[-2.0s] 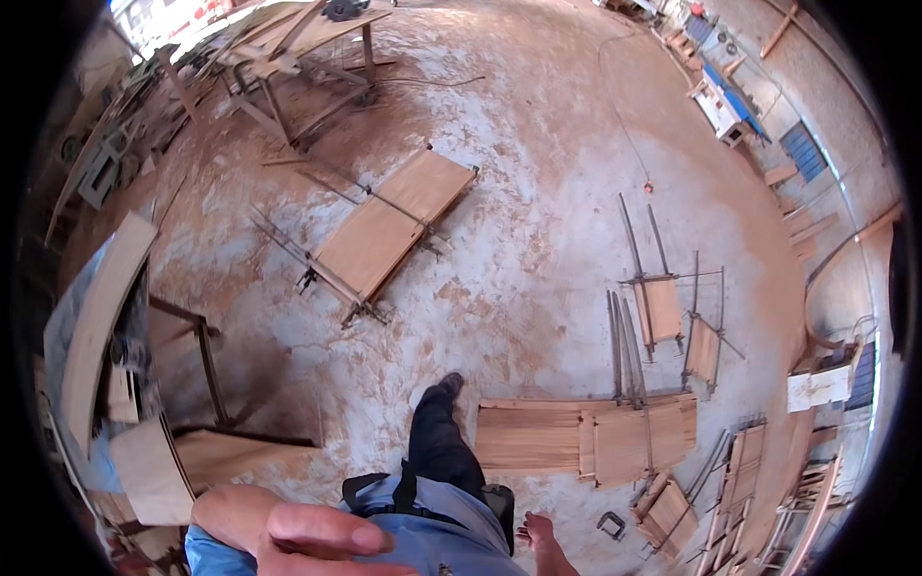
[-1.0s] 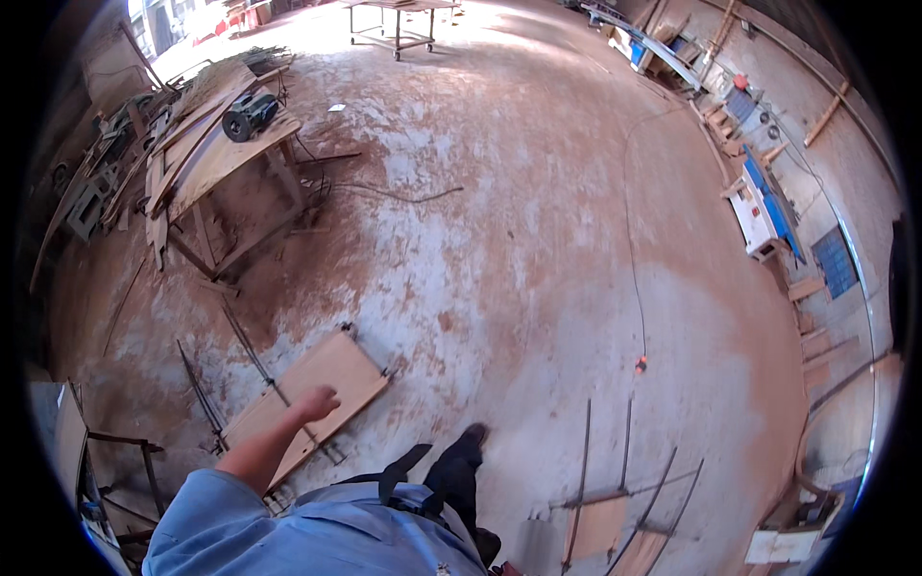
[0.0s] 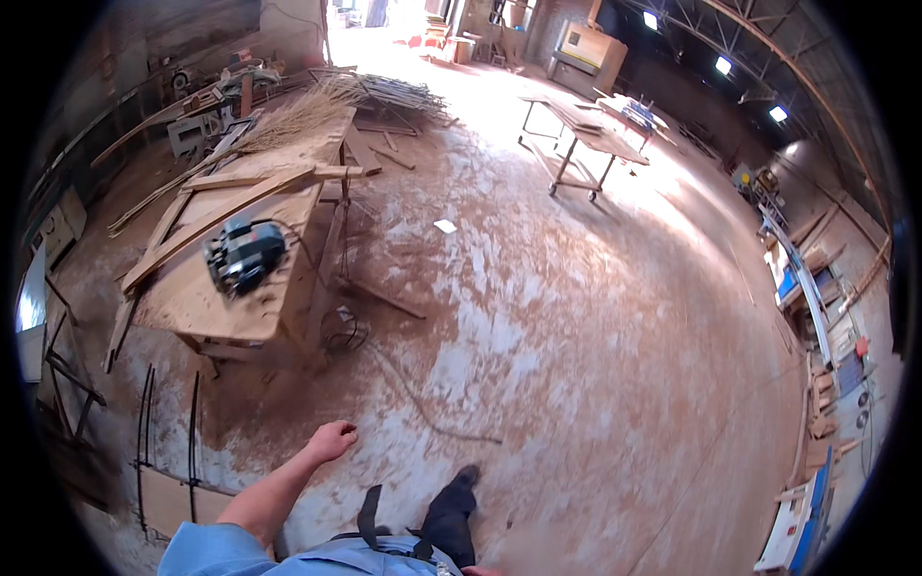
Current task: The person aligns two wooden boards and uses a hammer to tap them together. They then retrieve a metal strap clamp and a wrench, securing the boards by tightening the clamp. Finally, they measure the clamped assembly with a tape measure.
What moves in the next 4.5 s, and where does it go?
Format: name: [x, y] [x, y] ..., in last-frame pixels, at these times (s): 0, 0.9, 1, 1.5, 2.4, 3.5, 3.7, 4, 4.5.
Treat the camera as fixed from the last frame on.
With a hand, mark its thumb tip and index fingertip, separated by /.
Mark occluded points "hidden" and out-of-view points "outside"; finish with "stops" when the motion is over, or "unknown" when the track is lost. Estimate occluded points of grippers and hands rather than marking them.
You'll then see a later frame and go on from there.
left hand: [352, 440]/[350, 434] [433, 271]/[427, 276] [442, 221]/[436, 226] [453, 191]/[448, 197] [443, 117]/[438, 121] [468, 109]/[468, 113] [472, 107]/[473, 111] stops
right hand: outside/[458, 568] [588, 303]/[587, 319] [578, 294]/[576, 307] [551, 185]/[550, 188] [492, 109]/[491, 112] [431, 99]/[430, 101] [422, 96]/[421, 96] [412, 95]/[411, 93] [405, 94]/[407, 95]

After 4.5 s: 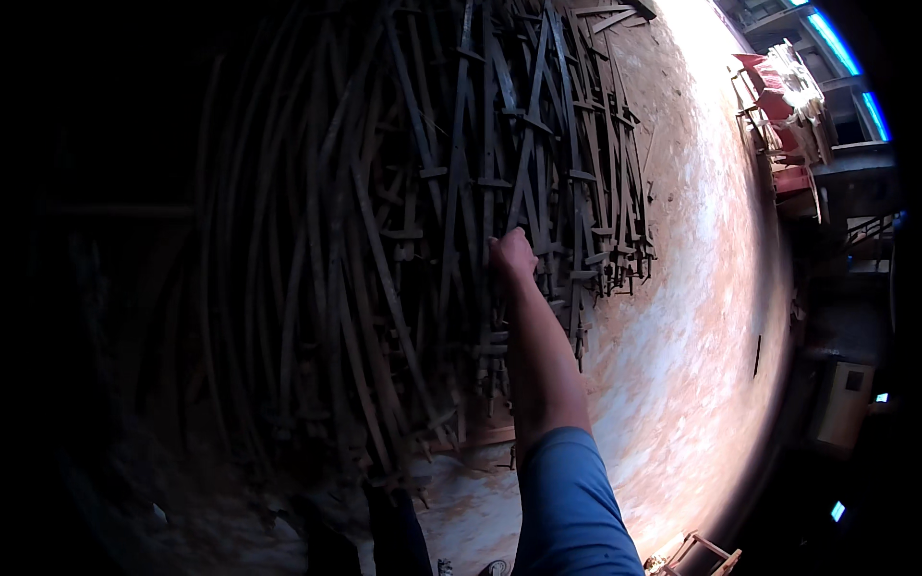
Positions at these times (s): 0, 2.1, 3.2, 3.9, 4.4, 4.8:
long steel bar clamp: hidden [527, 216] outside outside hidden hidden
long steel bar clamp: hidden [515, 225] outside outside hidden hidden
right hand: [494, 239]/[513, 240] [518, 325]/[527, 328] outside outside unknown

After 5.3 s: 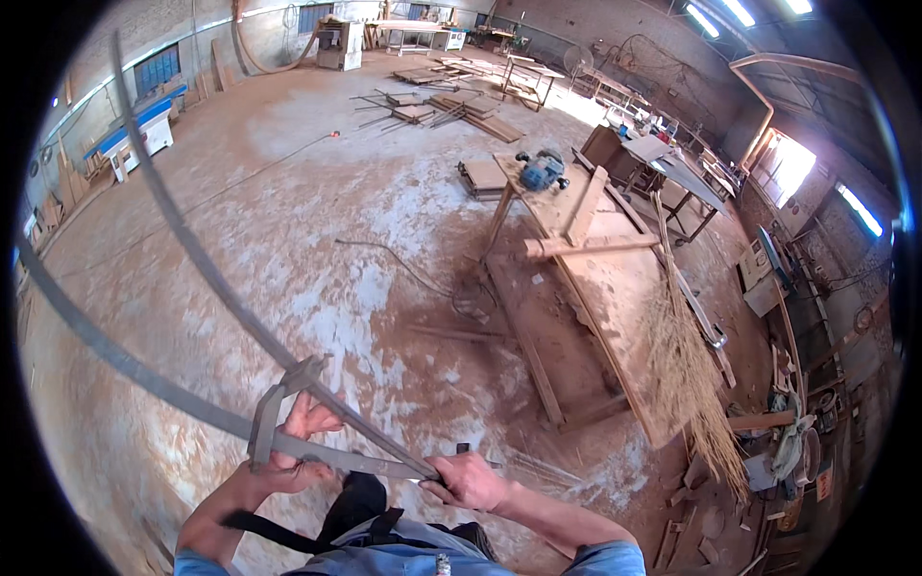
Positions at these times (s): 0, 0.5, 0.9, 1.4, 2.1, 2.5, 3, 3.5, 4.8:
long steel bar clamp: [216, 418] [240, 162] [284, 95] [348, 52] [404, 38] [441, 38] [481, 44] [524, 48] [531, 54]
long steel bar clamp: [274, 348] [262, 153] [288, 97] [352, 60] [408, 47] [445, 46] [488, 51] [524, 61] [574, 74]
left hand: [335, 482]/[303, 383] [279, 165]/[280, 151] [295, 95]/[301, 96] [360, 55]/[366, 57] [417, 41]/[419, 44] [453, 41]/[455, 46] [495, 48]/[496, 49] [532, 58]/[534, 58] [533, 57]/[532, 58]
right hand: [427, 485]/[428, 465] [341, 239]/[340, 218] [338, 154]/[338, 145] [381, 96]/[384, 92] [424, 70]/[426, 69] [456, 67]/[459, 66] [497, 70]/[499, 68] [535, 74]/[536, 72] [580, 89]/[580, 90]

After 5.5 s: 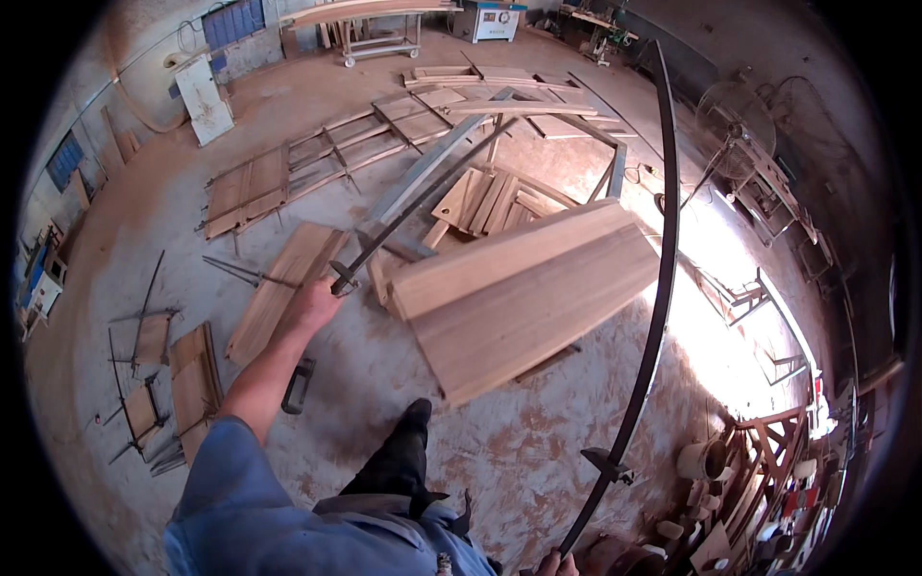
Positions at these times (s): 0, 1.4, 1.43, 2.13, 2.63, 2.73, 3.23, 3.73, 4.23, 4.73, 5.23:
long steel bar clamp: [382, 238] [386, 207] [386, 206] [393, 203] stops
long steel bar clamp: [655, 338] [536, 279] [535, 276] [513, 246] [529, 248] [524, 240] [516, 240] [515, 254] [522, 246] [518, 238] [530, 242]
left hand: [343, 295]/[333, 290] [365, 234]/[360, 224] [364, 233]/[360, 224] [539, 274]/[537, 277] [532, 267]/[532, 263] [536, 261]/[535, 259] [525, 255]/[525, 255] [522, 253]/[523, 252] [527, 252]/[530, 254] stops
right hand: [530, 567]/[547, 555] [550, 417]/[555, 432] [550, 414]/[555, 428] [557, 346]/[565, 344] [599, 384]/[605, 360] [590, 378]/[596, 357] [586, 346]/[586, 340] [616, 375]/[604, 385] [584, 397]/[572, 403] [631, 372]/[615, 367] [623, 382]/[615, 373]

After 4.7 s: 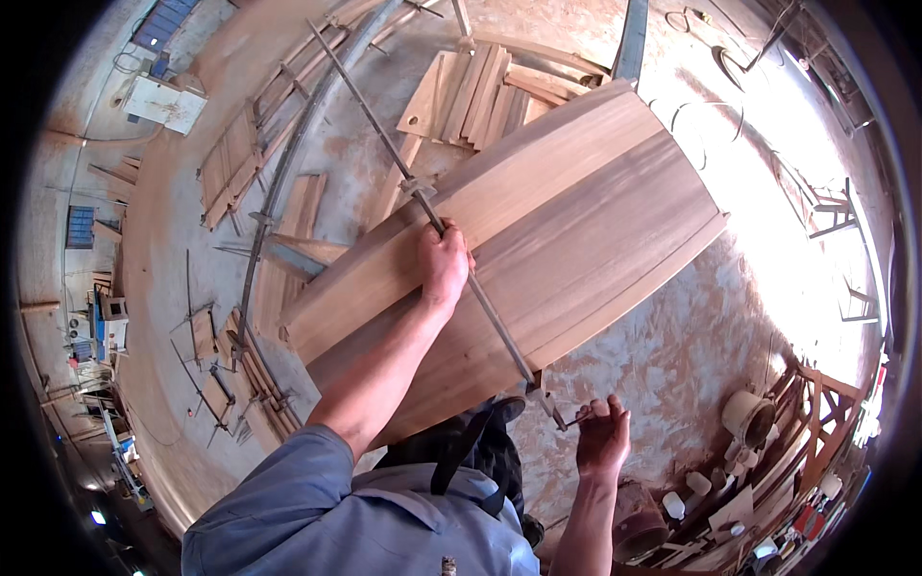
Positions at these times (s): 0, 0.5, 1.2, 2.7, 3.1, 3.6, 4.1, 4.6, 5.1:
long steel bar clamp: [429, 212] [438, 225] [439, 233] [427, 216] [452, 267] [564, 456] outside [812, 530] [816, 506]
left hand: [451, 222]/[459, 229] [450, 227]/[453, 221] [446, 226]/[448, 220] [450, 229]/[450, 224] [436, 233]/[439, 249] unknown
right hand: [618, 411]/[597, 401] [610, 415]/[593, 410] [576, 417]/[548, 427] [534, 400]/[543, 378] [533, 416]/[544, 388] [564, 503]/[592, 479] [653, 562]/[677, 547] [706, 533]/[708, 525] [788, 524]/[785, 523]

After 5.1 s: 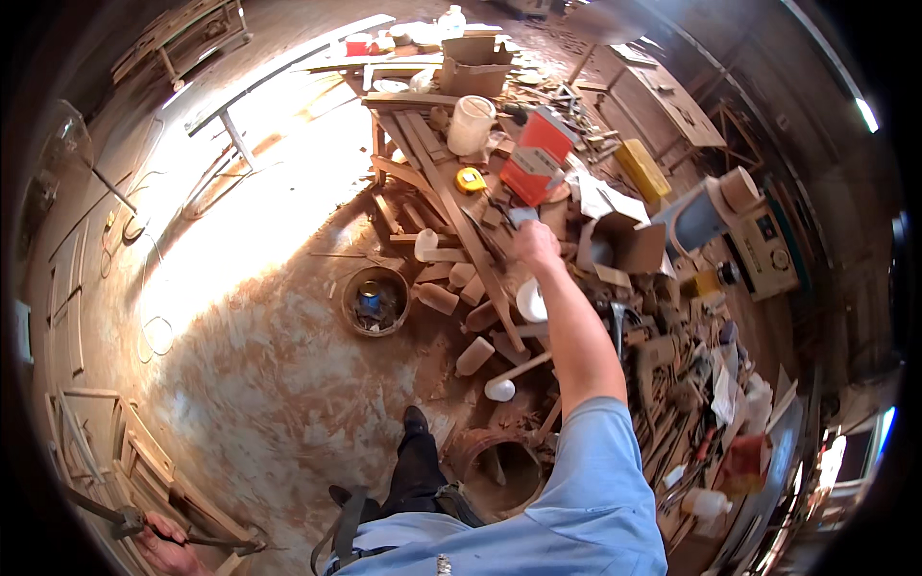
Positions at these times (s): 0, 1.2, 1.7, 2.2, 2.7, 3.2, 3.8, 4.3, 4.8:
long steel bar clamp: [144, 528] [141, 503] [154, 575] [145, 575] [144, 565] [153, 569] hidden hidden hidden
metal offset wrench: hidden [202, 509] outside outside outside outside outside outside hidden
left hand: [134, 524]/[145, 517] [194, 558]/[193, 550] outside outside outside outside unknown
right hand: [518, 234]/[521, 235] [228, 527]/[228, 516] outside [172, 575]/outside [144, 572]/[152, 568] outside outside outside outside

